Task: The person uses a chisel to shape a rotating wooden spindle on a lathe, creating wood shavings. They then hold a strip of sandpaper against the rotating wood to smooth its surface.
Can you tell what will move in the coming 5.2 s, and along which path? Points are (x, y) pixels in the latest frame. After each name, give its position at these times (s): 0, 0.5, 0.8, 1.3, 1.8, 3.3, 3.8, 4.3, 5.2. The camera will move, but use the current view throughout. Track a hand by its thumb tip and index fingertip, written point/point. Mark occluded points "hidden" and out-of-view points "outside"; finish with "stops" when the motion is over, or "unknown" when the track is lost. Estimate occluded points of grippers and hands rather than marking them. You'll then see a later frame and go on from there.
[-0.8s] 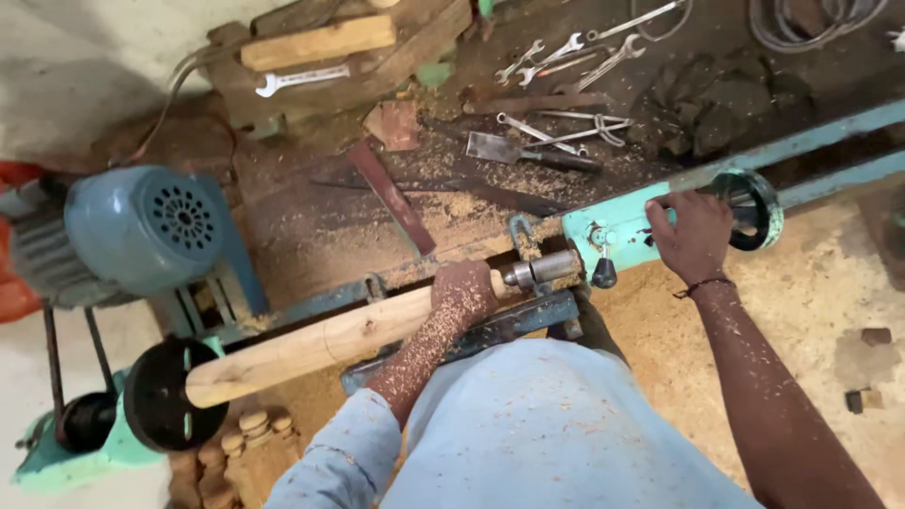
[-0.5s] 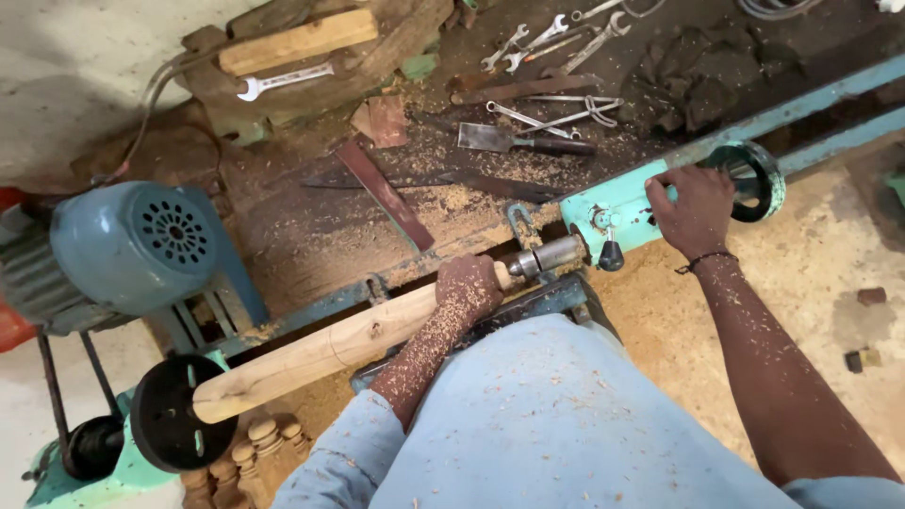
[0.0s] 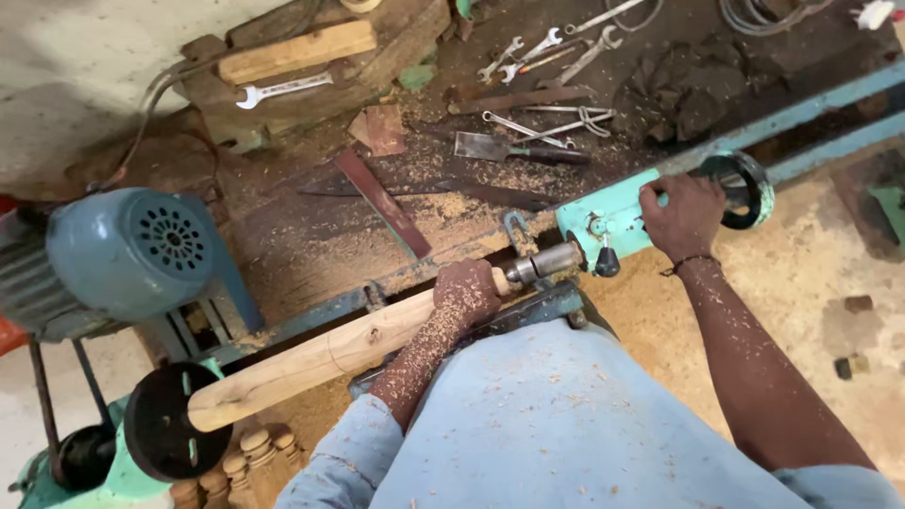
left hand: (495, 300)/(484, 283) (541, 287)/(528, 271) (536, 292)/(522, 257) (541, 290)/(522, 259) (544, 287)/(523, 272) (570, 290)/(550, 247) (583, 269)/(573, 263) (598, 250)/(588, 238) (595, 235)/(585, 224)
right hand: (646, 189)/(650, 194) (646, 195)/(651, 197) (644, 195)/(650, 202) (650, 199)/(652, 207) (656, 200)/(657, 206) (640, 189)/(643, 185) (625, 188)/(618, 184) (587, 182)/(584, 177) (570, 109)/(568, 103)

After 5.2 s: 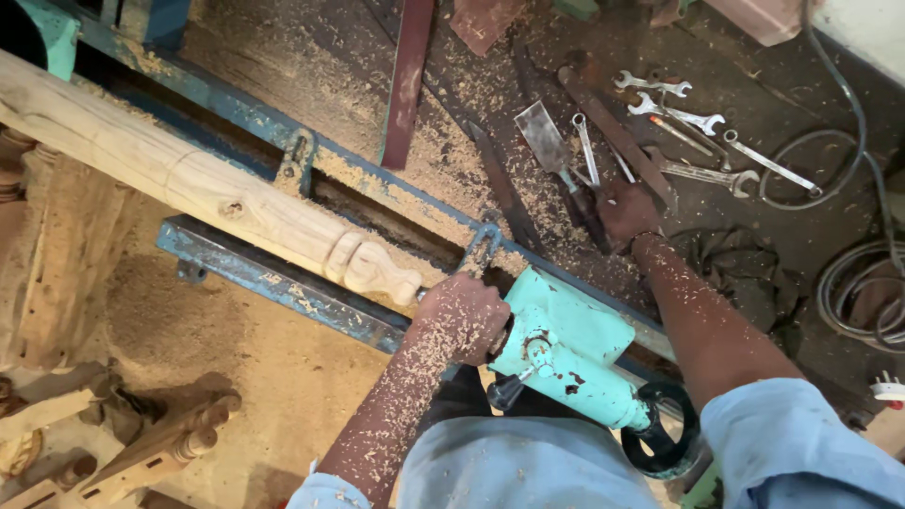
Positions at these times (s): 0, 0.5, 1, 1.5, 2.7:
long dark flat steel chisel: (506, 192) (506, 192) (506, 192) (506, 192) (834, 462)
left hand: (479, 340)/(484, 322) (476, 347)/(478, 330) (462, 352)/(466, 334) (461, 357)/(474, 338) (655, 354)/(713, 338)
right hand: (601, 199)/(607, 190) (543, 202)/(546, 194) (521, 218)/(527, 214) (509, 185)/(526, 189) (814, 440)/(725, 415)

